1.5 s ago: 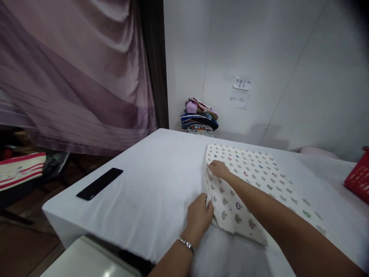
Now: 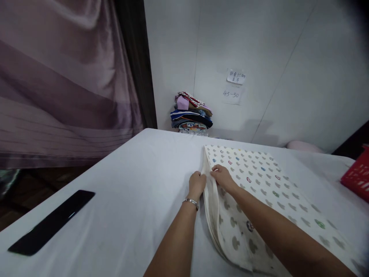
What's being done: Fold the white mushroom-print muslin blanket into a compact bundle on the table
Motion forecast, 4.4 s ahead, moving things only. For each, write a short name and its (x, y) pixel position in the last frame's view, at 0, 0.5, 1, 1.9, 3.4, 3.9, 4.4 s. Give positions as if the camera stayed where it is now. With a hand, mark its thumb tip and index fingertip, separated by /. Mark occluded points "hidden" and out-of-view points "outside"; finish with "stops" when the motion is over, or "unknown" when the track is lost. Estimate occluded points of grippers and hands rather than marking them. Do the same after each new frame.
white mushroom-print muslin blanket: (257, 196) (255, 196) (250, 196) (247, 196) (294, 212) (304, 210) (320, 222)
left hand: (204, 176)/(205, 177) (204, 175)/(206, 176) (207, 176)/(206, 177) (209, 179)/(202, 172) (229, 180)/(224, 176) (213, 163)/(212, 157) (191, 116)/(191, 103)
right hand: (211, 174)/(211, 172) (207, 175)/(205, 175) (234, 187)/(229, 181) (345, 252)/(345, 253) outside unknown

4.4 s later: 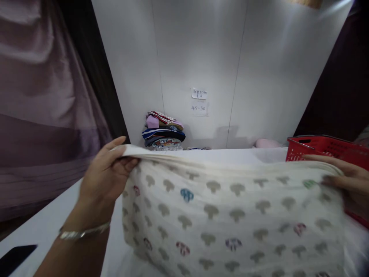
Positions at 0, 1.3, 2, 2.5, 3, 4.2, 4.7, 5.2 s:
white mushroom-print muslin blanket: (228, 215) (201, 185) (202, 188) stops
left hand: (124, 150)/(123, 139) (150, 221)/(148, 216) (197, 224)/(198, 222) (194, 220)/(196, 223) (194, 218)/(195, 220) (194, 223)/(196, 221) (194, 220)/(195, 221) (191, 218)/(193, 221)
right hand: (313, 175)/(303, 160) (263, 217)/(255, 215) (229, 223)/(224, 222) (230, 221)/(226, 223) (229, 217)/(225, 220) (230, 223)/(224, 222) stops

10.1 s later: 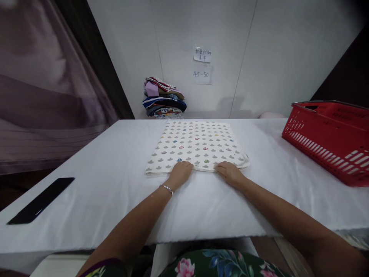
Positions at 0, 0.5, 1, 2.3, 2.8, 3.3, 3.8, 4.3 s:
left hand: (190, 169)/(192, 169) (190, 166)/(192, 167) (190, 169)/(192, 171) (184, 177)/(192, 175) (186, 173)/(193, 168) (183, 170)/(193, 167) (185, 177)/(195, 176) (185, 181)/(195, 180)
right hand: (217, 170)/(214, 170) (217, 167)/(213, 167) (218, 168)/(213, 168) (225, 176)/(218, 173) (238, 171)/(230, 162) (237, 164)/(229, 160) (247, 173)/(238, 168) (246, 178)/(237, 173)

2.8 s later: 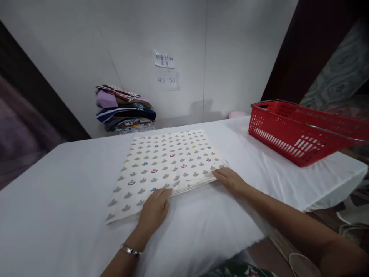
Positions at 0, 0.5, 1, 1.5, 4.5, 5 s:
white mushroom-print muslin blanket: (166, 167) (169, 166) (172, 166) (172, 168) (174, 173) (172, 174)
left hand: (163, 200)/(171, 191) (159, 197)/(171, 190) (162, 207)/(175, 201) (163, 212)/(176, 205) unknown
right hand: (219, 180)/(210, 173) (217, 174)/(208, 170) (227, 180)/(219, 176) (227, 186)/(218, 182) (202, 135)/(204, 135) (201, 132)/(202, 130)

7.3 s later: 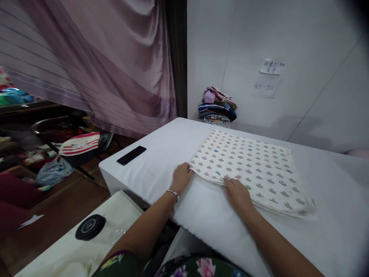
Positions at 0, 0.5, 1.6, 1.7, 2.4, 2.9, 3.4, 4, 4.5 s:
white mushroom-print muslin blanket: (249, 166) (246, 167) (241, 166) (240, 165) (235, 159) stops
left hand: (190, 170)/(190, 169) (184, 173)/(187, 173) (182, 175)/(187, 176) (183, 177)/(190, 175) (206, 179)/(211, 178) (204, 178)/(211, 179) (298, 218)/(295, 207) (302, 200)/(293, 208) (302, 204)/(296, 208)
right hand: (227, 186)/(223, 181) (225, 189)/(221, 187) (220, 187)/(216, 187) (219, 187)/(216, 187) (222, 185)/(219, 181) (288, 209)/(279, 201) (306, 217)/(309, 200) (310, 201)/(309, 201) (311, 206)/(312, 201)

